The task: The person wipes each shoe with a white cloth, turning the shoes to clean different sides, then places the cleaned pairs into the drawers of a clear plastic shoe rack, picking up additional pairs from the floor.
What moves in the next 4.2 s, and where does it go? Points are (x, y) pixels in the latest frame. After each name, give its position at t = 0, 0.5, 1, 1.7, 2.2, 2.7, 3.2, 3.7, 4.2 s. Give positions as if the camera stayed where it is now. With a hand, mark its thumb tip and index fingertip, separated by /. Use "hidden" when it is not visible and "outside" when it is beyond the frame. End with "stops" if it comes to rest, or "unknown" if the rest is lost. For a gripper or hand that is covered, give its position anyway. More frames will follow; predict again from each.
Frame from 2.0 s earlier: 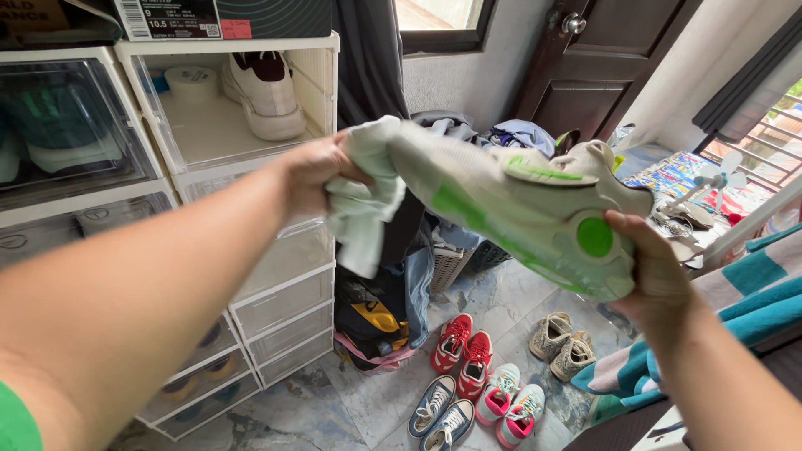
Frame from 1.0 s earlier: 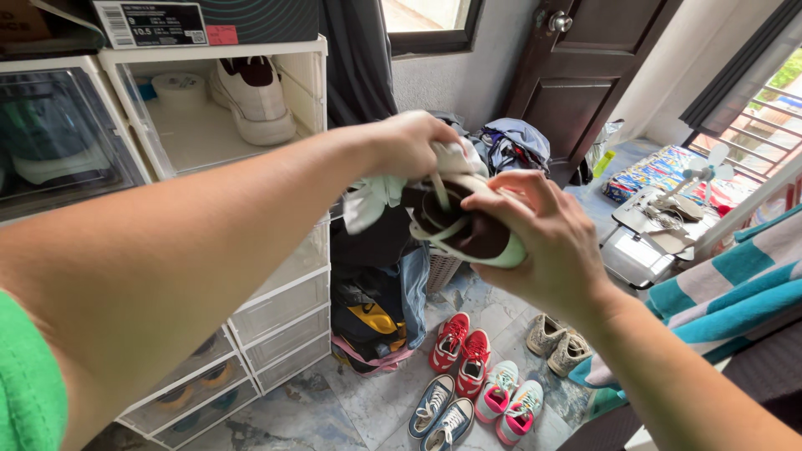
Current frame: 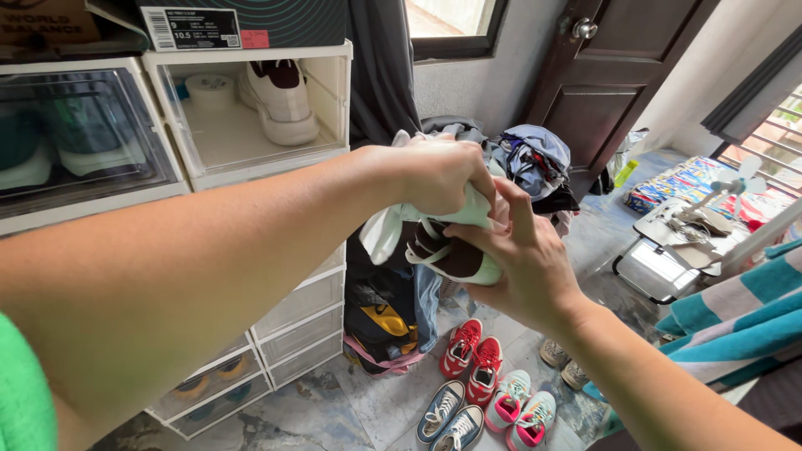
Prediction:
white and green sneaker: (457, 238) (460, 195) (431, 184) (352, 161) (295, 132) (274, 118) (258, 108) (261, 114) (240, 108)
white cloth: (403, 210) (324, 209) (363, 219) (265, 237) (213, 230) (195, 226) (191, 239) (200, 243) (196, 248)
left hand: (452, 205)/(490, 216) (342, 178)/(368, 167) (378, 202)/(407, 164) (271, 199)/(271, 203) (217, 191)/(216, 195) (200, 185)/(192, 191) (191, 194)/(186, 200) (207, 199)/(200, 206) (205, 200)/(201, 207)
right hand: (470, 284)/(453, 233) (469, 233)/(492, 165) (435, 209)/(467, 141) (374, 168)/(413, 119) (312, 142)/(346, 95) (280, 135)/(307, 88) (247, 117)/(288, 74) (266, 145)/(295, 91) (239, 147)/(267, 92)

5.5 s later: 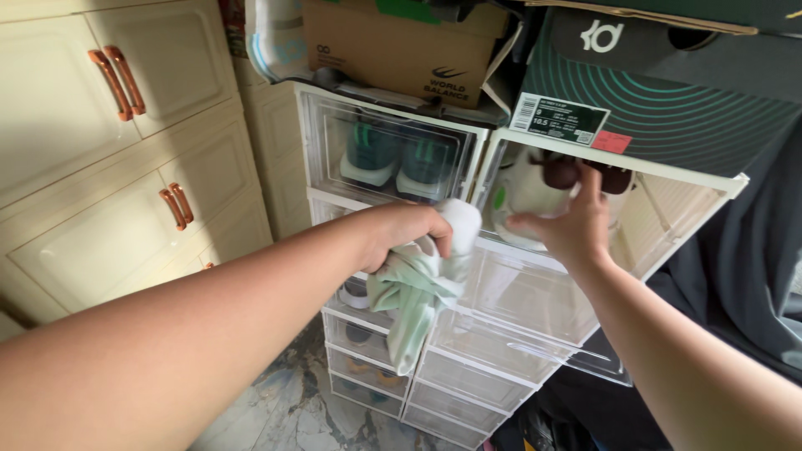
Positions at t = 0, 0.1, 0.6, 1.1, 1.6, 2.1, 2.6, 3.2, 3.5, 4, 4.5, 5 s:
white and green sneaker: (536, 194) (544, 193) (525, 179) (520, 186) stops
white cloth: (420, 278) (422, 280) (410, 271) (406, 271) (401, 296) (394, 323) (431, 277) (459, 228) (458, 226) (455, 224) (467, 252) (551, 251)
clear plastic drawer door: (533, 313) (533, 313) (533, 313) (533, 313) (533, 313) (529, 303) (566, 268) (579, 214) (582, 213) (581, 212) stops
left hand: (447, 250)/(444, 249) (448, 250)/(448, 247) (436, 244)/(430, 243) (454, 208)/(441, 239) (446, 267)/(442, 277) (431, 322)/(460, 310) (505, 251)/(469, 259) (522, 156)/(496, 189) (515, 150)/(498, 184) (510, 145)/(491, 176) (495, 160)/(472, 195) (530, 227)/(541, 240)
right hand: (513, 217)/(576, 155) (515, 215)/(589, 169) (497, 203)/(571, 160) (499, 216)/(560, 157) (644, 302)/(654, 276) (634, 363)/(636, 349) (711, 295)/(693, 292) (709, 211)/(705, 216) (700, 200)/(698, 208) (694, 190)/(695, 202) (607, 237)/(612, 218) (528, 258)/(572, 204)

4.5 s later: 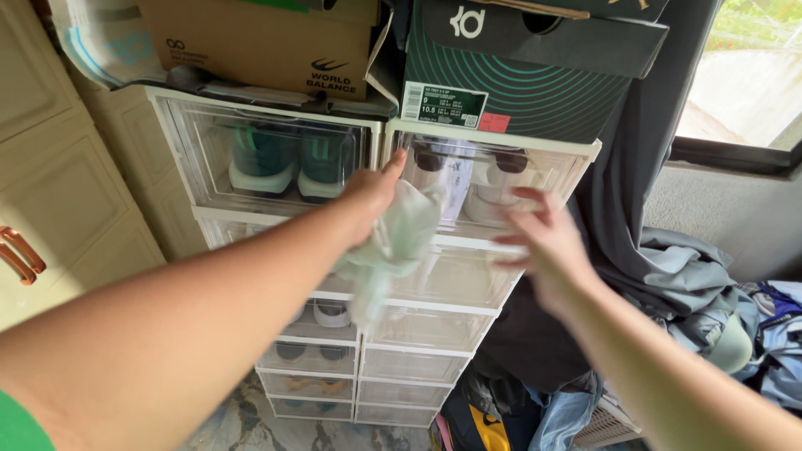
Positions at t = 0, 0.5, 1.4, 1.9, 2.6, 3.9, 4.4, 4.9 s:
white cloth: (391, 244) (465, 231) (547, 206) (492, 269) (576, 209) (565, 248) (437, 261) (429, 276)
left hand: (402, 151)/(387, 187) (444, 210)/(456, 221) (383, 249)/(391, 250) (489, 195)/(508, 242) (428, 243)/(424, 244) (342, 249)/(346, 251) (313, 248)/(317, 253) (310, 258)/(313, 261)
right hand: (511, 210)/(513, 191) (445, 242)/(476, 185) (531, 235)/(546, 186) (520, 232)/(520, 216) (557, 209)/(596, 192) (548, 257)/(603, 246) (407, 274)/(445, 250) (418, 288)/(450, 268)

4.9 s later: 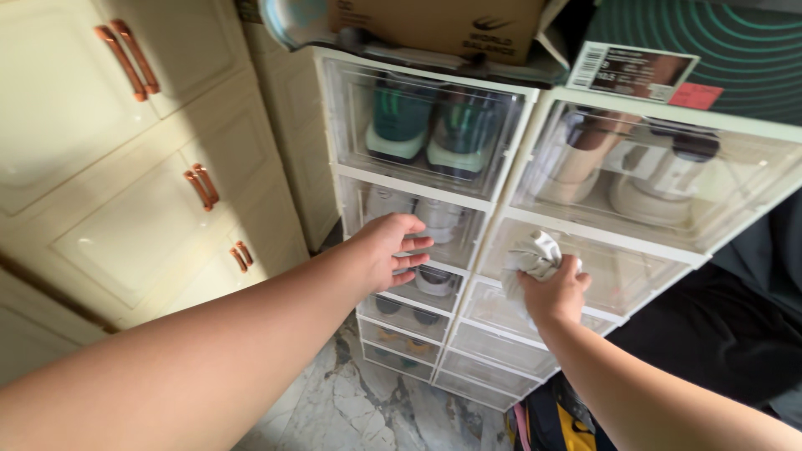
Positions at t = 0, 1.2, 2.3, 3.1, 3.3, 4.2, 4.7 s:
white cloth: (534, 263) (736, 399) (568, 338) (569, 309) (504, 289) (595, 375) outside
clear plastic drawer door: (583, 269) (572, 263) (540, 340) (546, 335) (544, 334) (523, 338) (518, 341)
left hand: (419, 226)/(420, 229) (562, 247)/(565, 252) (467, 291)/(470, 321) (460, 304)/(468, 328) (461, 302)/(468, 327) (472, 307)/(467, 332) (485, 308)/(471, 329)
right hand: (520, 274)/(559, 258) (728, 385)/(772, 390) (535, 356)/(514, 322) (559, 333)/(550, 293) (503, 321)/(488, 282) (597, 413)/(591, 364) outside

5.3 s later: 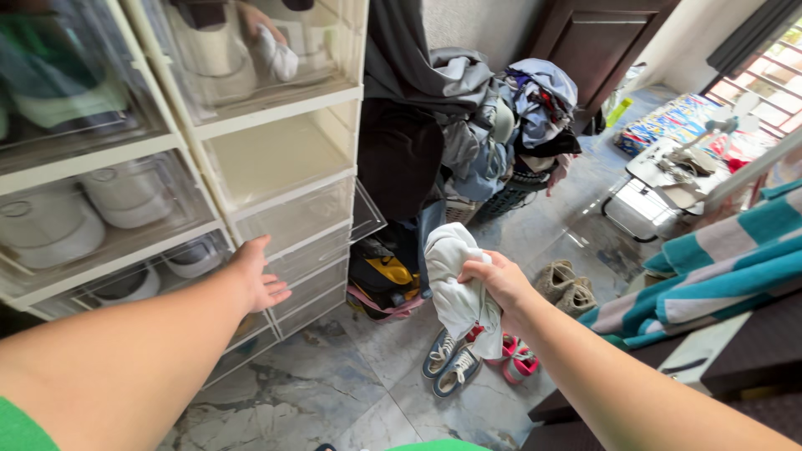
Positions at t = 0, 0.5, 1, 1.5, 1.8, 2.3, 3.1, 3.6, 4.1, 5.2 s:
white cloth: (459, 283) (461, 277) (446, 271) (452, 273) (481, 275) (528, 311) (475, 334) (467, 338) (464, 337) (460, 337)
left hand: (267, 237)/(266, 262) (257, 238)/(260, 263) (305, 226)/(310, 230) (455, 232)/(466, 258) (486, 237)/(496, 263) (472, 268)/(465, 278) (457, 302)/(449, 303) (450, 315)/(448, 306) (451, 317)/(455, 293) (452, 311)/(443, 297)
right hand: (462, 276)/(460, 257) (463, 271)/(461, 252) (455, 264)/(450, 246) (431, 264)/(449, 244) (469, 270)/(468, 252) (509, 302)/(522, 292) (469, 340)/(479, 335) (462, 348)/(474, 325) (462, 349)/(469, 325) (460, 347)/(464, 329)

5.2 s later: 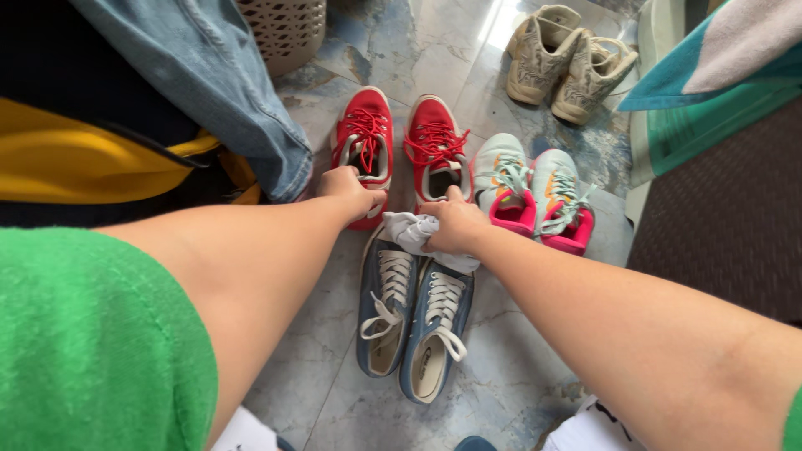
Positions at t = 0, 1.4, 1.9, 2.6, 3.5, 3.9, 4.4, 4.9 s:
white cloth: (420, 236) outside hidden hidden hidden hidden hidden hidden

